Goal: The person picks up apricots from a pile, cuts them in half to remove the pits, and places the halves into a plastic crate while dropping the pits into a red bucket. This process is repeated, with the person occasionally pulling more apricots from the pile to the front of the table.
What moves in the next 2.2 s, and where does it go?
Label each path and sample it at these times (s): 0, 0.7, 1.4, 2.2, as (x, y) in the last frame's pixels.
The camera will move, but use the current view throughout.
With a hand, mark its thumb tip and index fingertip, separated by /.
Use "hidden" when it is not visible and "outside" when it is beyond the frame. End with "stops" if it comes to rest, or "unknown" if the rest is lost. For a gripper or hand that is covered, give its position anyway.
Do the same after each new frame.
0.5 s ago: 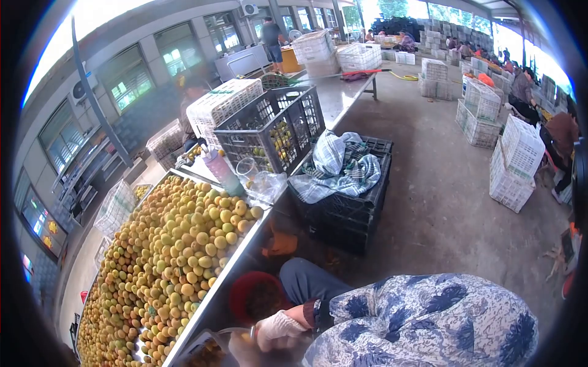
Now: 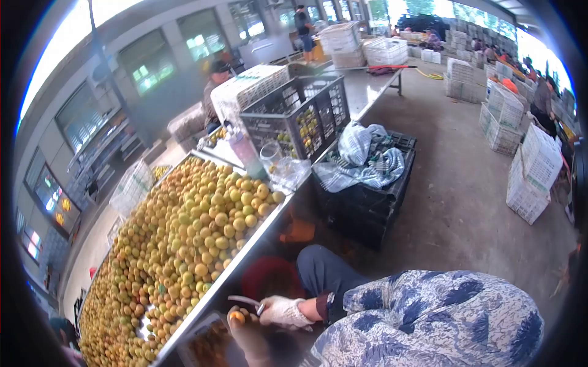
small curved knife: (246, 301) (247, 311) (250, 309) (249, 313)
yellow-orange apricot: (237, 317) (236, 314) (247, 309) (242, 311)
left hand: (232, 314)/(237, 308) (235, 315)/(232, 302) (253, 308)/(240, 298) (234, 313)/(241, 302)

